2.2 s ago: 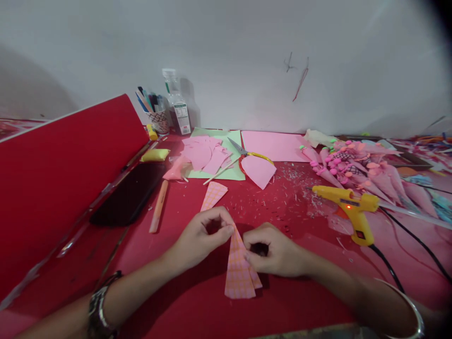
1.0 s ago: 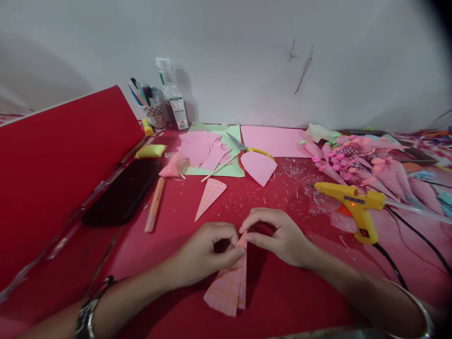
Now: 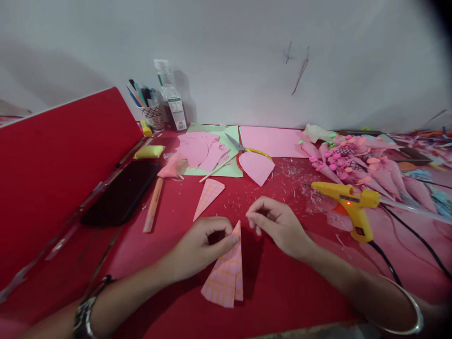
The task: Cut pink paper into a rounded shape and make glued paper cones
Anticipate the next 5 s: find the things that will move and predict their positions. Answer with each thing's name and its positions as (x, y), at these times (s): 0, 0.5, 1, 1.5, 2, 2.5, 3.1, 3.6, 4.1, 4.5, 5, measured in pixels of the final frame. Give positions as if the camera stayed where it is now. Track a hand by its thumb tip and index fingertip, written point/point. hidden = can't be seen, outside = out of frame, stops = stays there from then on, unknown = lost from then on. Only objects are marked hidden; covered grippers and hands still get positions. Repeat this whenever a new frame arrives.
pink plaid paper cone: (227, 273) (227, 271) (226, 271) (221, 273) (222, 274) (224, 270) (223, 260) (220, 255) (213, 213) (217, 216) (189, 209)
left hand: (238, 236)/(224, 251) (237, 234)/(224, 250) (236, 233)/(223, 249) (239, 237)/(226, 253) (239, 246)/(226, 258) (239, 243)/(224, 253) (236, 237)/(224, 247) (234, 228)/(219, 240) (206, 197)/(202, 202) (186, 201)/(178, 216) (155, 213)/(155, 224)
right hand: (247, 216)/(251, 220) (244, 220)/(251, 220) (248, 213)/(250, 225) (238, 240)/(241, 240) (258, 203)/(258, 223) (243, 223)/(253, 242) (238, 221)/(242, 227) (247, 194)/(253, 221) (223, 218)/(226, 229) (232, 214)/(245, 225) (249, 177)/(252, 167)

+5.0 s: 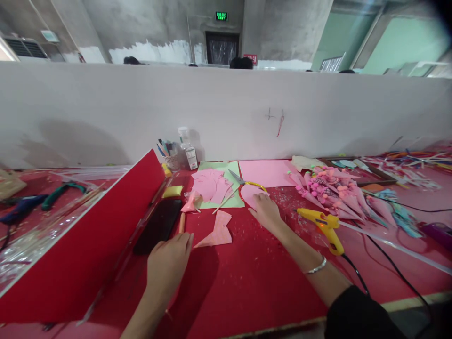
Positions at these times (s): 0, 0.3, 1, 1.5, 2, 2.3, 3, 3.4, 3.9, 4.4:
rounded pink paper with plaid side: (251, 194) (250, 192) (250, 241) (246, 263) (256, 261) (257, 261) (255, 261) (254, 254) stops
left hand: (190, 240)/(188, 249) (224, 266)/(234, 250) (227, 262)/(216, 230) (230, 257)/(221, 279) (246, 284)/(253, 257) (246, 283)/(260, 272) (246, 283)/(263, 269) (254, 273)/(256, 271) (252, 271)/(253, 269) (252, 269)/(250, 259)
right hand: (251, 207)/(252, 199) (256, 199)/(255, 202) (259, 216)/(258, 218) (258, 248)/(256, 249) (273, 279)/(264, 278) (275, 282)/(268, 268) (278, 268)/(272, 266) (279, 266)/(276, 269) (284, 261)/(276, 258) (271, 263)/(269, 266)

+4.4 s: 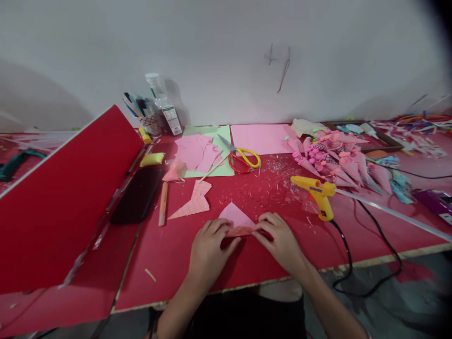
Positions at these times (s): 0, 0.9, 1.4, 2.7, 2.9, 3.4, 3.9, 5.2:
left hand: (236, 237)/(234, 227) (234, 234)/(231, 236) (234, 234)/(232, 234) (237, 236)/(230, 227) (237, 235)/(229, 224) (236, 235)/(228, 223) (233, 234)/(227, 231) (221, 238)/(219, 238)
right hand: (255, 231)/(253, 233) (262, 231)/(262, 234) (257, 231)/(255, 228) (254, 231)/(258, 233) (254, 230)/(257, 233) (255, 228)/(257, 233) (256, 227)/(258, 233) (266, 228)/(258, 229)

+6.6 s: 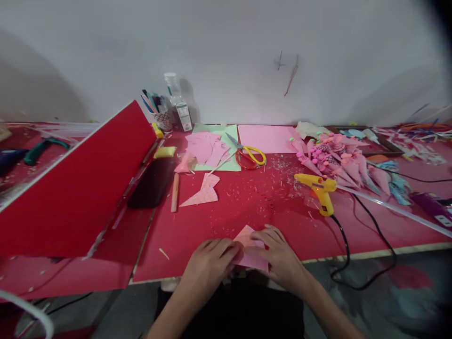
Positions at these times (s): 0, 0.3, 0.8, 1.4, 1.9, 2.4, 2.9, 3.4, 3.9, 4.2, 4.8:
rounded pink paper with plaid side: (249, 249) (244, 243) (240, 233) (238, 234) (238, 232) (239, 232) (242, 232) (241, 233) (238, 236) (235, 225) (242, 218)
left hand: (234, 261)/(240, 251) (227, 261)/(234, 256) (226, 246)/(225, 249) (215, 243)/(212, 245) (241, 270)/(243, 248) (239, 270)/(241, 245) (232, 268)/(240, 245) (224, 270)/(232, 245) (208, 273)/(217, 250) (217, 267)/(222, 239) (240, 278)/(245, 235)
right hand: (252, 264)/(243, 251) (249, 256)/(249, 257) (245, 242)/(247, 243) (242, 235)/(249, 238) (242, 236)/(248, 238) (243, 236)/(248, 236) (259, 234)/(260, 234) (260, 244)/(243, 236) (247, 245)/(239, 229) (245, 232)/(240, 236) (269, 227)/(256, 226)

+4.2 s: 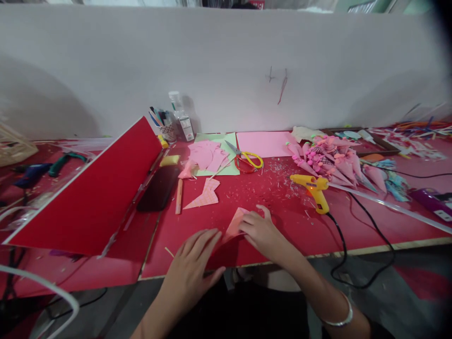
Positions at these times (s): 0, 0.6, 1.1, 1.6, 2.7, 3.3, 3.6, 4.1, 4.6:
rounded pink paper with plaid side: (235, 224) (242, 217) (237, 214) stops
yellow hot glue gun: (314, 186) (314, 186) (314, 186) (300, 192) (279, 213) (272, 208) (268, 204) (260, 196) (253, 191)
left hand: (219, 263)/(223, 236) (241, 274)/(245, 233) (249, 259)/(247, 224) (247, 251)/(243, 222) (244, 247)/(240, 222) stops
right hand: (245, 230)/(240, 235) (267, 224)/(255, 224) (314, 203)/(325, 192) (297, 208)/(305, 198) (292, 223)/(289, 210) (286, 218)/(284, 206) (281, 214)/(280, 203) (272, 206)/(272, 198) (265, 200)/(265, 192)

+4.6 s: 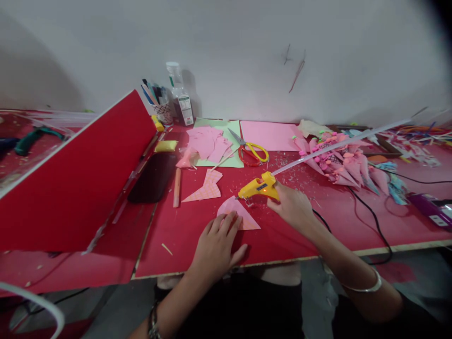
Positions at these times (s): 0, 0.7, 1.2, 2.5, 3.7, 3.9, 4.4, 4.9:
rounded pink paper with plaid side: (237, 213) (238, 212) (237, 212) hidden (238, 211) (239, 210) (240, 203) (239, 203)
yellow hot glue gun: (261, 187) (275, 201) (291, 213) (314, 185) stops
right hand: (271, 198)/(271, 189) (286, 211)/(284, 200) (302, 223)/(298, 212) (309, 213)/(311, 205) (257, 214)/(245, 211) (256, 212)/(243, 210) (249, 203)/(238, 204) (248, 213)/(242, 213)

